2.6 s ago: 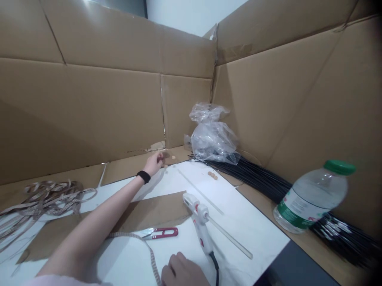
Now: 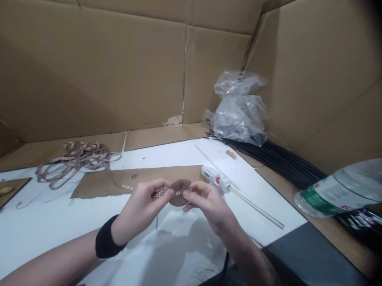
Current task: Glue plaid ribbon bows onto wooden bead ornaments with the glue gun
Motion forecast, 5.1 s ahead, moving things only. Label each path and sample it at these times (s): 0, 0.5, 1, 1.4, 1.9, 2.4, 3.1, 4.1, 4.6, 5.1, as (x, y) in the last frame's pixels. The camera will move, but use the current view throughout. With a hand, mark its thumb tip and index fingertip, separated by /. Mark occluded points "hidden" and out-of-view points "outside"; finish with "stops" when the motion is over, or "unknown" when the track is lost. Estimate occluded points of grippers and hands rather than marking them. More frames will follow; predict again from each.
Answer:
tan fabric bow with two dangling beads: (179, 191) (181, 194) (176, 203) (177, 203) (174, 208) (172, 206) (171, 204) (190, 184) (175, 201) (169, 213)
long brown plaid ribbon: (162, 193) (157, 190) (173, 194) (171, 193) (171, 193) (168, 185) (168, 192) (167, 183) (156, 183) (150, 182)
left hand: (174, 191)/(176, 196) (168, 183)/(165, 186) (175, 195)/(174, 208) (175, 188)/(173, 218) (176, 196)/(173, 212) (173, 188)/(171, 201) (170, 183)/(171, 186) (147, 178)/(141, 184) (175, 187)/(176, 210) (180, 197)/(181, 210)
right hand: (182, 193)/(183, 193) (191, 199)/(184, 195) (187, 216)/(178, 207) (187, 216)/(178, 210) (184, 221)/(177, 215) (183, 217)/(175, 211) (181, 206)/(178, 209) (192, 185)/(195, 189) (185, 207)/(181, 207) (179, 223)/(175, 217)

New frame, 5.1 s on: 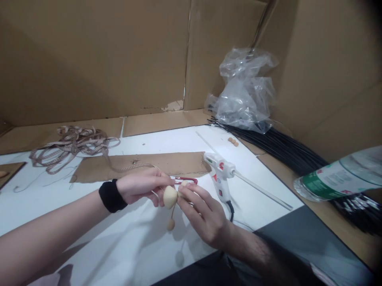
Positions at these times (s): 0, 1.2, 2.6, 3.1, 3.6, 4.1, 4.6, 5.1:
tan fabric bow with two dangling beads: (172, 196) (169, 207) (173, 210) (177, 215) (174, 210) (172, 212) (172, 207) (172, 204)
long brown plaid ribbon: (152, 167) (171, 183) (178, 185) (177, 187) (176, 184) (179, 186) (176, 184) (175, 185)
left hand: (183, 181)/(185, 193) (174, 192)/(169, 204) (174, 195)/(179, 184) (174, 201)/(178, 185) (174, 192)/(175, 181) (173, 195)/(177, 181) (172, 202)/(178, 199) (171, 200)/(177, 196)
right hand: (183, 205)/(179, 200) (178, 205)/(174, 210) (180, 204)/(178, 207) (182, 205)/(179, 207) (180, 204)/(179, 208) (181, 204)/(179, 207) (181, 203)/(179, 206) (180, 202)/(177, 204)

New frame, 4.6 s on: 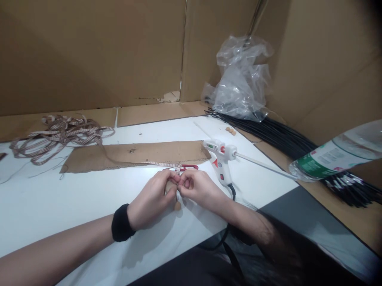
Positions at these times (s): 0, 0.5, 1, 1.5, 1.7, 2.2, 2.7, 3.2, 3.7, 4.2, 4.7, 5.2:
tan fabric bow with two dangling beads: (174, 191) (174, 189) (176, 188) (178, 186) (177, 184) (177, 180) (176, 177) (183, 175) (180, 179) (177, 177) (178, 178) (174, 165)
long brown plaid ribbon: (177, 169) (176, 170) (175, 177) (174, 166) (174, 166) (173, 172) (170, 166) (174, 168) (173, 169) (174, 170) (175, 169) (167, 159)
left hand: (174, 186)/(180, 183) (173, 185)/(178, 181) (173, 185)/(179, 182) (170, 185)/(184, 182) (170, 184)/(180, 181) (174, 181)/(179, 172) (173, 176)/(175, 165) (177, 175)/(176, 186) (177, 177)/(177, 184) (177, 178)/(178, 182) (176, 179)/(176, 184) (170, 167)/(169, 169)
right hand: (182, 188)/(181, 191) (182, 187)/(179, 189) (183, 191)/(181, 189) (232, 192)/(239, 197) (223, 194)/(231, 199) (180, 184)/(177, 168) (177, 182)/(176, 167) (183, 181)/(178, 168) (179, 182)/(175, 170) (179, 177)/(176, 169) (182, 189)/(177, 170) (199, 178)/(202, 170)

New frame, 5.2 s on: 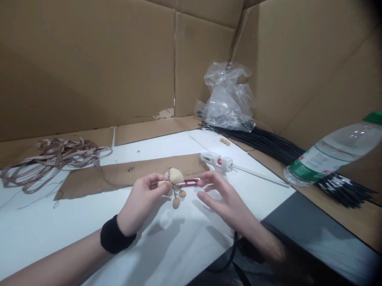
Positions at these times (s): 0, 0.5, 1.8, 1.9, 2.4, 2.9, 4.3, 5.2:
white hot glue gun: (218, 163) (218, 165) (227, 213) (226, 213) (228, 212) (228, 213) (229, 216) (217, 209)
right hand: (200, 193)/(202, 184) (214, 177)/(216, 174) (221, 231)/(212, 225) (220, 231)/(206, 220) (220, 231)/(210, 214) (221, 231)/(212, 222) (219, 234)/(215, 220) (221, 233)/(217, 226)

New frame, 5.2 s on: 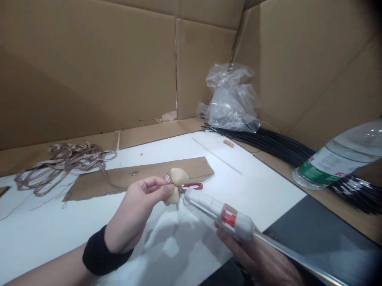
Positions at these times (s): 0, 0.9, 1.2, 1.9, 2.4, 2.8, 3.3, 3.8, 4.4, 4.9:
tan fabric bow with two dangling beads: (177, 184) (170, 179) (172, 181) (180, 197) (178, 200) (176, 199) (177, 199) (180, 197) (176, 192) (175, 192)
long brown plaid ribbon: (168, 179) (162, 176) (164, 177) (171, 190) (170, 190) (169, 188) (171, 188) (177, 190) (175, 185) (175, 185)
white hot glue gun: (221, 214) (218, 169) stops
left hand: (173, 185)/(171, 190) (167, 179)/(168, 189) (169, 180)/(170, 190) (179, 197)/(174, 210) (177, 201)/(172, 208) (178, 200)/(172, 204) (178, 202)/(176, 204) (182, 202)/(181, 202) (177, 194)/(176, 192) (172, 192)/(173, 194)
right hand: (225, 240)/(221, 232) (215, 179)/(212, 170) (226, 195)/(234, 184) (191, 206)/(186, 206) (188, 202)/(186, 206) (184, 198)/(183, 201) (184, 196)/(184, 194) (186, 200)/(181, 186) (179, 194)/(185, 185) (176, 199)/(180, 188)

